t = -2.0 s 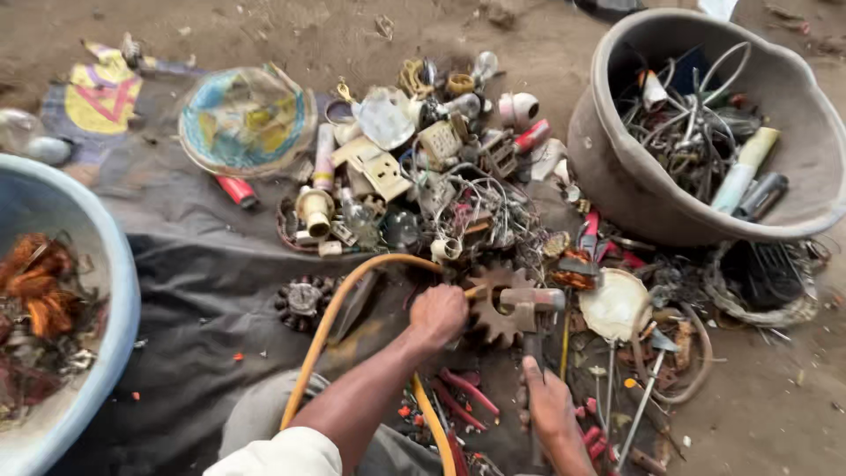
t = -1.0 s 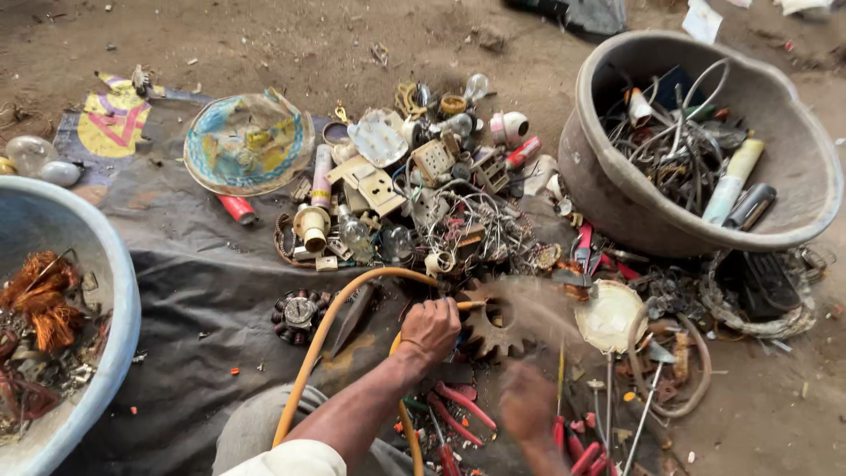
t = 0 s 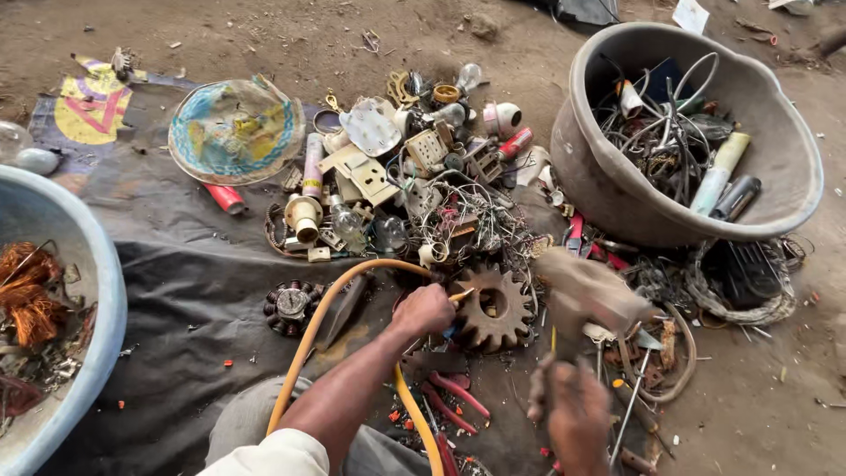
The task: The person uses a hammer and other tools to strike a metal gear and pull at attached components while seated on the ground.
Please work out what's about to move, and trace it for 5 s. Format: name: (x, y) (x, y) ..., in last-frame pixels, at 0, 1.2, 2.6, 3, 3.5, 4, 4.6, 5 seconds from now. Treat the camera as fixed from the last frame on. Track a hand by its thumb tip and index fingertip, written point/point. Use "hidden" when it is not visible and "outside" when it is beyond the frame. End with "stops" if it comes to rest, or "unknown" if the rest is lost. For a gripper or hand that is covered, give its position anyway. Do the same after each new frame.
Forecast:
steel hammer with dark handle: (579, 311) (525, 307) (518, 300) (690, 305) (521, 303) (741, 357) (743, 355) (528, 308)
right hand: (565, 372)/(546, 372) (530, 347)/(516, 374) (503, 336)/(507, 359) (641, 363)/(602, 353) (511, 347)/(497, 370) (625, 381)/(595, 359) (657, 411)/(616, 379) (523, 344)/(508, 366)

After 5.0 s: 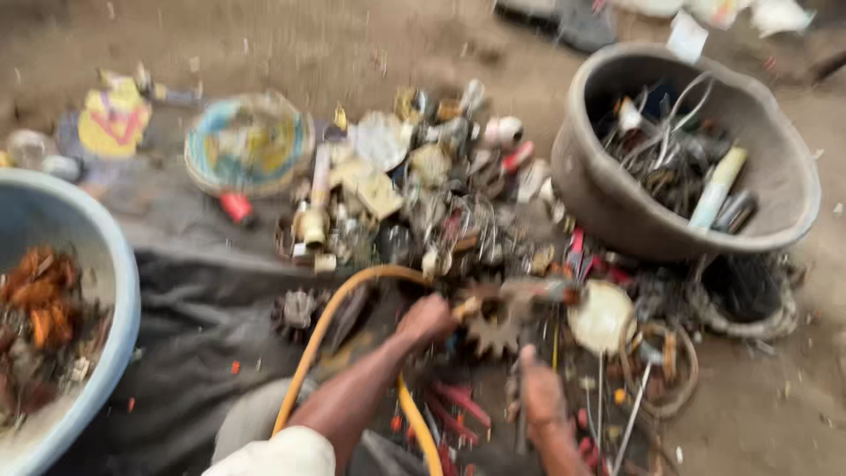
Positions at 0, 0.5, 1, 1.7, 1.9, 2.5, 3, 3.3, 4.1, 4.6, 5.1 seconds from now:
steel hammer with dark handle: (529, 315) (649, 306) (655, 286) (614, 302) (732, 363) (510, 389) (504, 398) (504, 398) (504, 398) (504, 398) (506, 370)
orange rubber hose: (315, 342) (316, 342) (317, 334) (318, 336) (317, 337) (313, 341) (312, 340) (315, 340) (322, 370) (311, 334) (306, 327)
left hand: (452, 321)/(445, 324) (446, 316)/(440, 311) (449, 318)/(445, 318) (451, 316)/(446, 321) (448, 315)/(443, 311) (462, 303)/(447, 310) (462, 304)/(447, 305) (463, 308)/(451, 306) (451, 312)/(440, 314) (436, 310)/(433, 309) (435, 309)/(434, 299)
right hand: (525, 351)/(511, 373) (558, 348)/(544, 352) (613, 359)/(574, 352) (593, 366)/(567, 363) (646, 403)/(609, 373) (483, 407)/(494, 406) (491, 304)/(482, 298) (492, 304)/(493, 301) (355, 319)/(353, 301) (514, 377)/(517, 382) (471, 377)/(484, 386)

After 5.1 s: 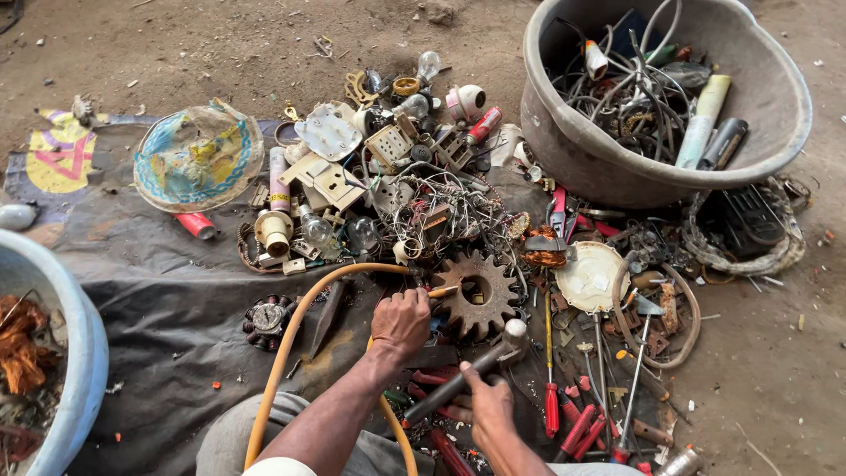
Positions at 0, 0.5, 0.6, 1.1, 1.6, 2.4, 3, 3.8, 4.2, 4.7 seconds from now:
steel hammer with dark handle: (486, 361) (518, 328) (499, 300) (501, 299) (507, 318) stops
orange rubber hose: (287, 341) (286, 345) (285, 347) (284, 348) (274, 338) (200, 324) (241, 355) (200, 355) stops
left hand: (419, 303)/(417, 293) (420, 303)/(418, 294) (418, 305)/(417, 295) (423, 297)/(415, 299) (437, 326)/(423, 322) (448, 345)/(436, 348) (438, 341)/(426, 337) (436, 330)/(410, 324) (430, 331)/(414, 322) (435, 335)/(413, 326)
right hand: (466, 367)/(483, 373) (504, 359)/(503, 357) (494, 334)/(497, 328) (500, 328)/(494, 335) (514, 323)/(491, 319) (467, 318)/(456, 324) (474, 337)/(448, 336) (470, 324)/(461, 322) (478, 323)/(465, 317) (481, 327)/(468, 318)

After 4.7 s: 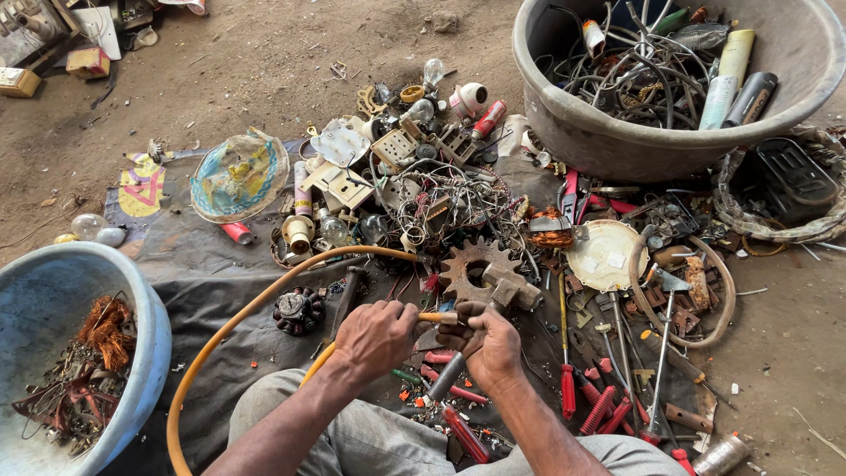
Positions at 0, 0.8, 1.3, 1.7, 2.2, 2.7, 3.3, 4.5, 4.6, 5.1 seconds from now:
steel hammer with dark handle: (502, 294) (502, 294) (502, 294) (502, 294) (502, 294) (502, 294) (502, 294) (502, 294) (502, 294) (520, 310)
orange rubber hose: (210, 344) (191, 326) (178, 322) (137, 371) (150, 411) (154, 416) (162, 431) (169, 392) (167, 386) (223, 346)
flat dark metal blade: (428, 340) hidden hidden (432, 340) (450, 350) stops
left hand: (425, 325)/(406, 318) (416, 335)/(406, 337) (410, 334)/(406, 334) (379, 328)/(371, 334) (389, 321)/(376, 333) (381, 318)/(370, 332) (383, 333)/(377, 343) (392, 333)/(385, 340) (391, 327)/(376, 327) (382, 267)/(366, 271)
right hand: (478, 316)/(463, 307) (453, 317)/(440, 314) (466, 308)/(445, 316) (450, 354)/(445, 349) (428, 389)/(409, 380) (423, 372)/(424, 372) (390, 325)/(353, 329) (314, 431)/(301, 417) (425, 375)/(423, 350) (532, 334)/(540, 309)

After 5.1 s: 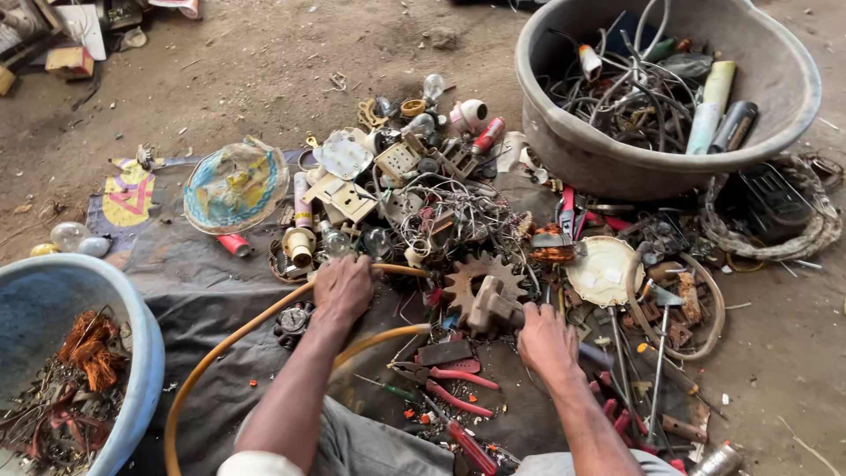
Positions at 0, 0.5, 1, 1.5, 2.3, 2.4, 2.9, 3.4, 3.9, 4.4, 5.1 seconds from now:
steel hammer with dark handle: (509, 312) (507, 314) (518, 320) (549, 353) (552, 369) stops
orange rubber hose: (219, 349) (272, 389) (266, 390) (259, 393) (253, 395) (252, 397) (257, 391) (260, 389) (257, 390) (257, 390) (272, 370)
flat dark metal blade: (444, 353) (444, 353) (444, 353) (444, 353) (443, 345) (449, 347) (470, 290) (461, 279) (459, 282) (459, 282) (473, 275)
left hand: (380, 270)/(363, 274) (398, 307)/(388, 315) (403, 307)/(387, 315) (402, 305)/(385, 319) (402, 308)/(386, 321) (402, 307)/(387, 320) (394, 306)/(390, 313) (401, 305)/(390, 314) (401, 303)/(387, 315) (400, 304)/(386, 314) (473, 286)/(475, 270)
right hand: (521, 334)/(528, 310) (513, 346)/(532, 343) (519, 347)/(540, 353) (551, 381)/(574, 386) (468, 357)/(466, 343) (466, 362)/(472, 343) (484, 292)/(476, 275) (476, 278)/(459, 266) (480, 282)/(461, 269) (481, 282)/(459, 270) (502, 292)/(504, 264)

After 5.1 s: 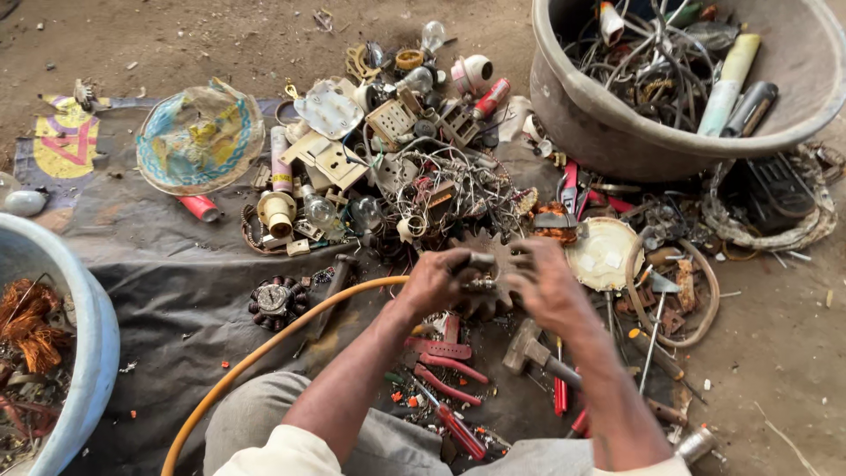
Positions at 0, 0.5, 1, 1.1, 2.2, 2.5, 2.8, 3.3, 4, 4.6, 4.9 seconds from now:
steel hammer with dark handle: (542, 357) (538, 349) (569, 277) (539, 270) (503, 317) (511, 297) (491, 289) (490, 284) (539, 275) (577, 302) (503, 274)
orange rubber hose: (254, 356) (259, 352) (258, 354) (256, 353) (253, 368) (239, 369) stops
flat dark metal blade: (477, 260) (477, 260) (481, 266) (478, 263) (404, 280) (410, 268) hidden hidden hidden hidden hidden
left hand: (478, 273)/(481, 256) (470, 274)/(484, 258) (478, 278)/(486, 265) (480, 281)/(480, 270) (410, 294)/(400, 282) (405, 282)/(397, 273) (410, 289)/(399, 275) (408, 287)/(398, 277) (404, 278)/(400, 275) (408, 287)/(402, 280) (410, 286)/(403, 281)
right hand: (509, 282)/(513, 252) (547, 366)/(554, 355) (549, 307)/(549, 314) (525, 309)/(534, 315) (491, 343)/(496, 350) (495, 327)/(501, 329) (480, 313)/(484, 317) (488, 306)/(485, 322) (524, 309)/(516, 314) (519, 320)/(515, 318) (497, 307)/(501, 312)

